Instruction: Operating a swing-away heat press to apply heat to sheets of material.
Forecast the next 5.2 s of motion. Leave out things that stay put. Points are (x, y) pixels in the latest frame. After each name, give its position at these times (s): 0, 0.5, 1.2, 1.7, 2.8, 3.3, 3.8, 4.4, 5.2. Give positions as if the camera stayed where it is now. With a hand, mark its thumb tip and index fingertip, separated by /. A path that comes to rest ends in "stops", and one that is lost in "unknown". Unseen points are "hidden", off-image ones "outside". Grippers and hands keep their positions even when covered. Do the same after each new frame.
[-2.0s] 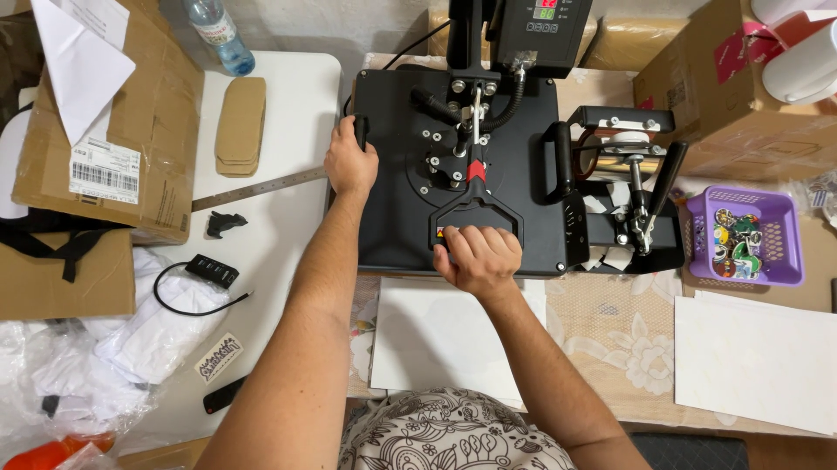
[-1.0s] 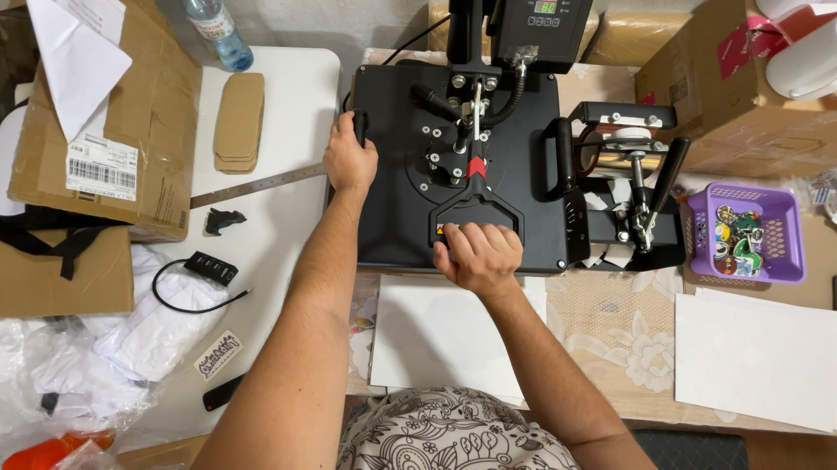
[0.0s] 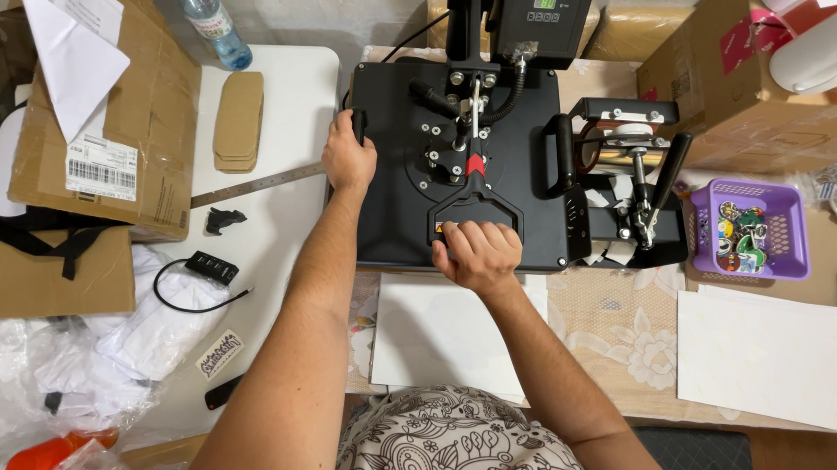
right hand: (438, 245)/(449, 230) (437, 243)/(445, 215) (439, 245)/(441, 213) (438, 244)/(443, 215) (439, 243)/(442, 212) (439, 239)/(444, 203) (439, 240)/(447, 206) stops

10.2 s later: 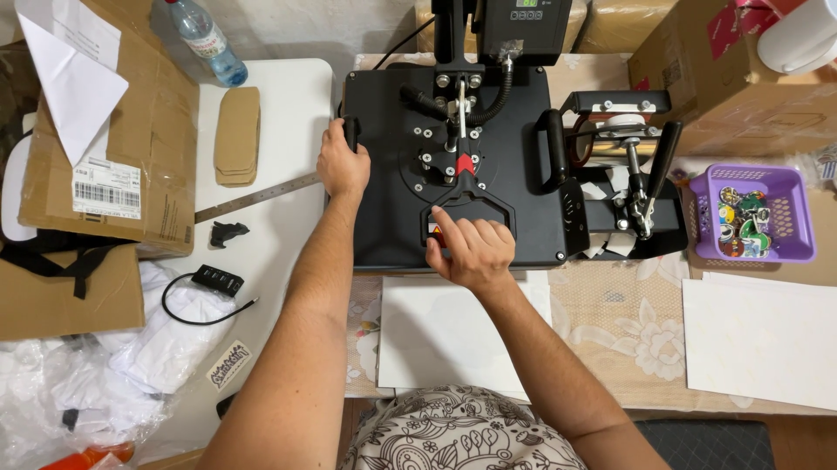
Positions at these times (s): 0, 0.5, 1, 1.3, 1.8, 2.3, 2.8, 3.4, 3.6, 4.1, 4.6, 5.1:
right hand: (433, 243)/(436, 211) (432, 242)/(436, 210) (432, 242)/(435, 210) (432, 242)/(436, 209) (433, 242)/(436, 209) (433, 242)/(435, 208) (433, 241)/(437, 209) (418, 243)/(451, 241) (415, 244)/(456, 245) (440, 250)/(459, 247) (448, 245)/(458, 241) (447, 240)/(454, 233)

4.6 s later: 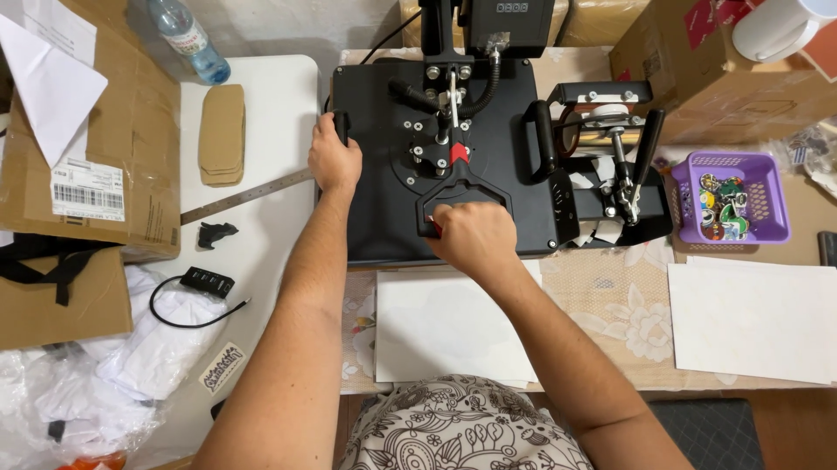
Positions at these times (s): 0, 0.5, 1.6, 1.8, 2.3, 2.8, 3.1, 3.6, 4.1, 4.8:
right hand: (441, 238)/(450, 233) (440, 232)/(447, 226) (439, 228)/(446, 226) (438, 233)/(445, 225) (442, 230)/(445, 225) (435, 224)/(446, 225) (432, 224)/(446, 227) (431, 219)/(447, 227) (431, 215)/(453, 229) (433, 211)/(454, 226)

